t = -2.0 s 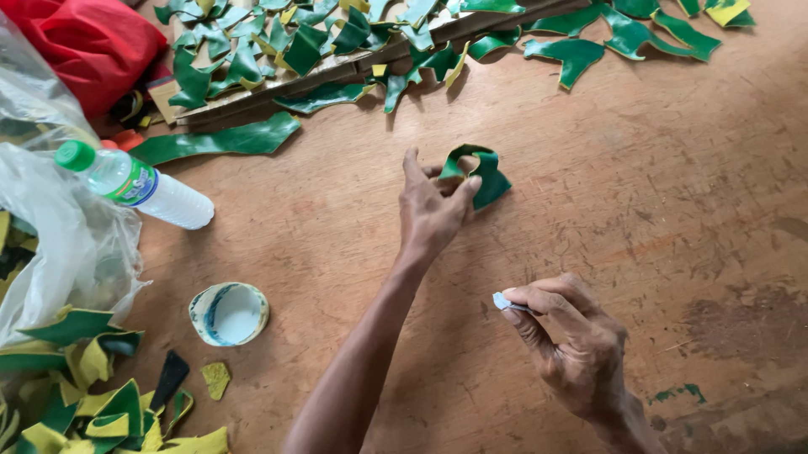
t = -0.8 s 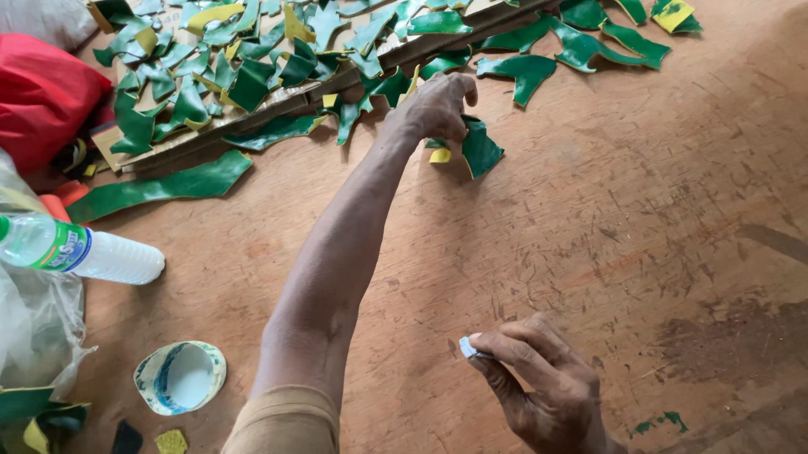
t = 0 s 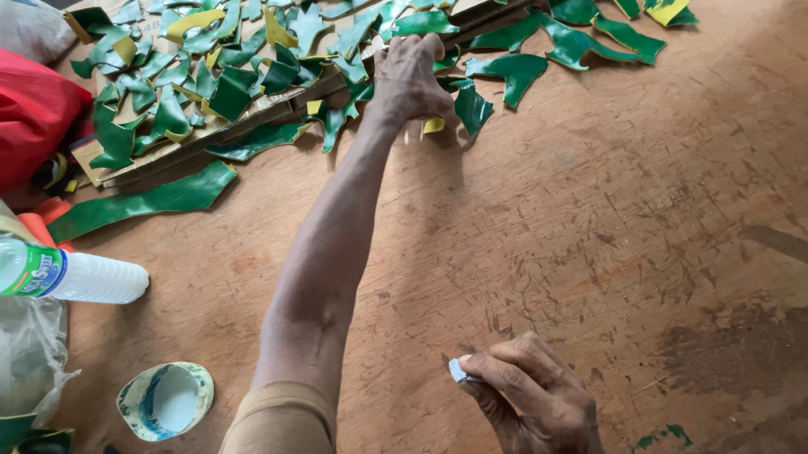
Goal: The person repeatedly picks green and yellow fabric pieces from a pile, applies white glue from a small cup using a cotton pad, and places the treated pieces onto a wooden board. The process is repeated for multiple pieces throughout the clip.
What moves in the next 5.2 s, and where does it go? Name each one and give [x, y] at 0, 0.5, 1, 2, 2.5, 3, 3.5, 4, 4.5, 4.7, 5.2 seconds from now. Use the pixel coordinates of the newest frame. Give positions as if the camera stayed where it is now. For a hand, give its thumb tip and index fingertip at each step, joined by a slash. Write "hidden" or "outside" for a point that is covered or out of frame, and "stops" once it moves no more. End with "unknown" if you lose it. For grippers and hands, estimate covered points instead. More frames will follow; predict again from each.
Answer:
curved green and yellow fabric piece: [467, 103] [466, 110] [459, 94] hidden hidden [422, 126] stops
small white cotton pad: [458, 370] [455, 382] [451, 382] outside outside outside outside [286, 419] [286, 427] outside [281, 404]
left hand: [445, 109]/[438, 58] [471, 176]/[480, 161] [473, 150]/[474, 144] outside outside outside [368, 371]/[323, 312] outside outside outside outside
right hand: [460, 380]/[465, 355] [457, 388]/[461, 368] [451, 386]/[453, 368] outside outside outside outside [295, 421]/[286, 413] [294, 441]/[287, 438] outside [289, 428]/[287, 425]

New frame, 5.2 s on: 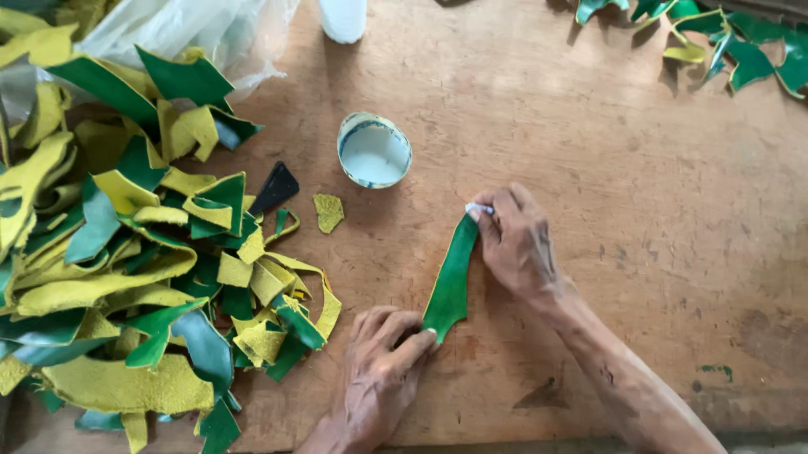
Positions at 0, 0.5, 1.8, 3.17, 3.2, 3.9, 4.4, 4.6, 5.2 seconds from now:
green fabric strip: [452, 277] [461, 279] [455, 300] [457, 279] [457, 279] [467, 283] stops
small white cotton pad: [477, 209] [434, 329] [373, 151] [467, 283] [465, 290] [445, 313] [450, 331] [450, 328] [508, 237]
left hand: [425, 357]/[435, 335] [412, 334]/[412, 318] [415, 352]/[409, 337] [413, 343]/[410, 332] [414, 343]/[410, 332] [405, 331]/[401, 316] stops
right hand: [474, 234]/[474, 229] [445, 311]/[440, 301] [380, 150]/[373, 143] [465, 311]/[462, 301] [465, 313]/[461, 303] [447, 327]/[442, 315] [455, 337]/[449, 326] [467, 314]/[462, 304] [504, 244]/[509, 235]

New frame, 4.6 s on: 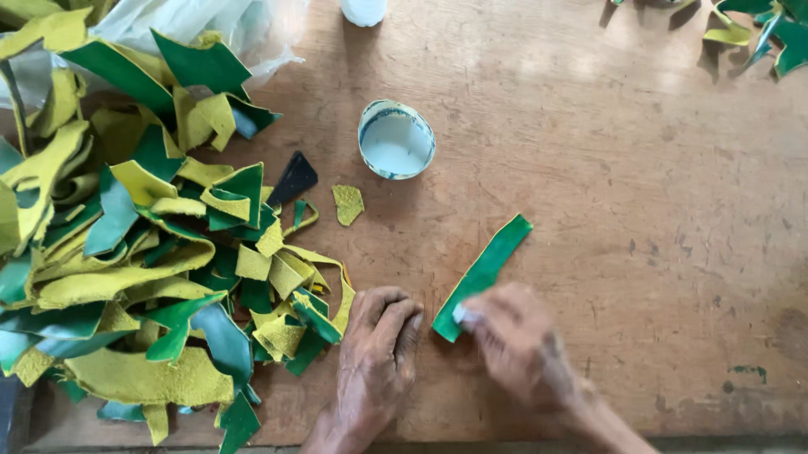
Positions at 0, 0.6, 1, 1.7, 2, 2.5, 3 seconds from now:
green fabric strip: [482, 274] [482, 274] [482, 274] [482, 274] [534, 235] [611, 186] [655, 70]
small white cotton pad: [463, 314] [523, 221] [468, 272] [562, 168] [590, 199] [703, 199] [696, 212]
left hand: [418, 316]/[414, 301] [417, 316]/[415, 303] [417, 313]/[413, 299] [459, 332]/[432, 280] [483, 290]/[476, 234] [530, 220]/[548, 136] [592, 94]/[627, 48]
right hand: [480, 299]/[476, 290] [518, 228]/[524, 219] [466, 278]/[470, 268] [547, 178]/[557, 171] [588, 204]/[599, 194] [694, 200]/[711, 193] [689, 213]/[717, 204]

